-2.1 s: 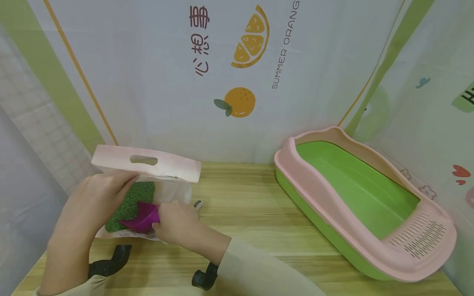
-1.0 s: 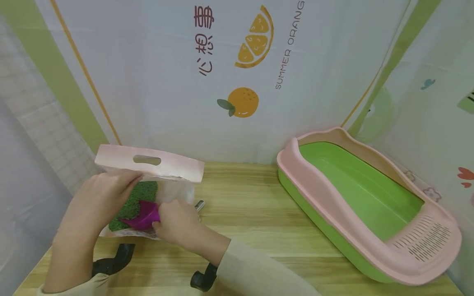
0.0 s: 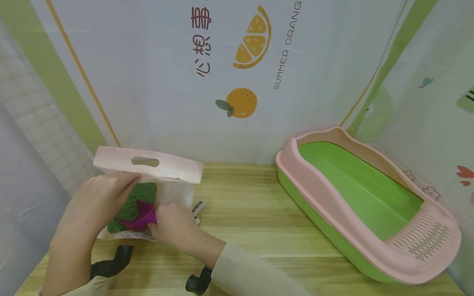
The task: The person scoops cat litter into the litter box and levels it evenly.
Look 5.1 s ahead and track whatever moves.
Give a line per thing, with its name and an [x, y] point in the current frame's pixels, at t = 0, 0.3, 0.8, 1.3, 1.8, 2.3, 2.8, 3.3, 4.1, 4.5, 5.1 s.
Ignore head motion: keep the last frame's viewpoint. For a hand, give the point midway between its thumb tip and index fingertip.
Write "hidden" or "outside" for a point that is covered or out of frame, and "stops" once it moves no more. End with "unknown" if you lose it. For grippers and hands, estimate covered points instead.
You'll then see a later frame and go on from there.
purple plastic scoop: [145, 215] [145, 215] [143, 215] [141, 215] [141, 214] [138, 213] [139, 213] [141, 214] [146, 213] [152, 211] [158, 210]
right hand: [152, 227] [151, 227] [149, 227] [147, 227] [146, 226] [142, 225] [143, 226] [146, 227] [152, 224] [157, 224] [165, 223]

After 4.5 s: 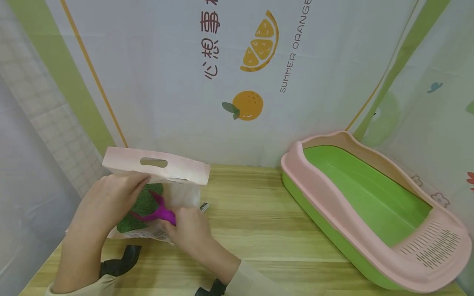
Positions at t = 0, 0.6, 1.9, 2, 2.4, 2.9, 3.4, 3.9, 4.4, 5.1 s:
purple plastic scoop: [158, 211] [164, 210] [172, 202] [172, 201] [173, 201] [173, 201] [172, 202] [173, 207] [178, 208] [193, 204]
right hand: [162, 224] [171, 223] [181, 213] [181, 211] [183, 211] [184, 212] [185, 214] [186, 214] [194, 216] [213, 213]

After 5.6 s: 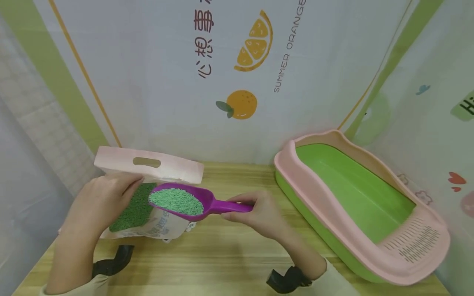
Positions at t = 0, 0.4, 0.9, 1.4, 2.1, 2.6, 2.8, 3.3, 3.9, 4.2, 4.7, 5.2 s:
purple plastic scoop: [195, 203] [228, 187] [273, 172] [304, 168] [330, 165] [336, 174] [338, 178] [341, 183] [344, 181] [345, 184] [345, 188] [344, 191]
right hand: [220, 211] [255, 197] [300, 184] [331, 181] [353, 179] [359, 187] [360, 190] [361, 194] [364, 192] [363, 193] [361, 194] [359, 197]

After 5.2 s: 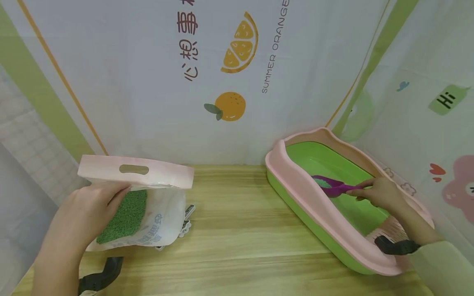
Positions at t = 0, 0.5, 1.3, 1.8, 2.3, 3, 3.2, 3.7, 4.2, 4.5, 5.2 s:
purple plastic scoop: [334, 187] [334, 192] [333, 192] [332, 187] [330, 184] [325, 177] [323, 176] [318, 172] [320, 173] [321, 173] [327, 169]
right hand: [348, 193] [346, 196] [344, 195] [341, 189] [340, 184] [333, 173] [331, 170] [324, 164] unknown

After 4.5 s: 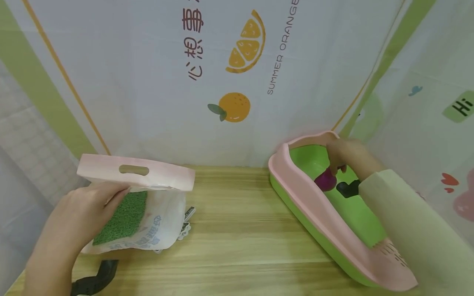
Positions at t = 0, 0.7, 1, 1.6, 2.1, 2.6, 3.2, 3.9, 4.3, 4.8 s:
purple plastic scoop: [327, 179] [334, 175] [331, 168] [309, 169] [275, 189] [242, 200] [208, 215] [179, 223] [176, 226] [166, 227]
left hand: [121, 192] [122, 191] [122, 192] [122, 194] [121, 195] [121, 193] [126, 188] [124, 187] [125, 188] [130, 188]
right hand: [333, 172] [344, 163] [346, 163] [326, 178] [293, 201] [260, 212] [231, 223] [205, 229] [198, 233] [181, 230]

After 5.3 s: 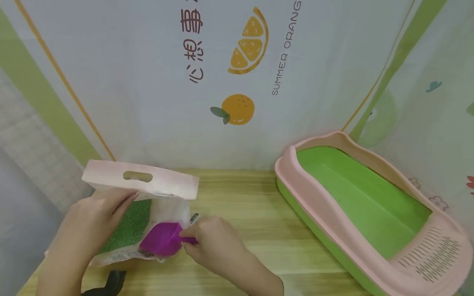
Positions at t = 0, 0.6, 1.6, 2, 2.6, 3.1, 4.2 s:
purple plastic scoop: [165, 239] [162, 242] [150, 244] [145, 242] [142, 241] [139, 241] [133, 236]
right hand: [177, 241] [171, 246] [160, 250] [152, 248] [155, 251] [152, 249] [143, 240]

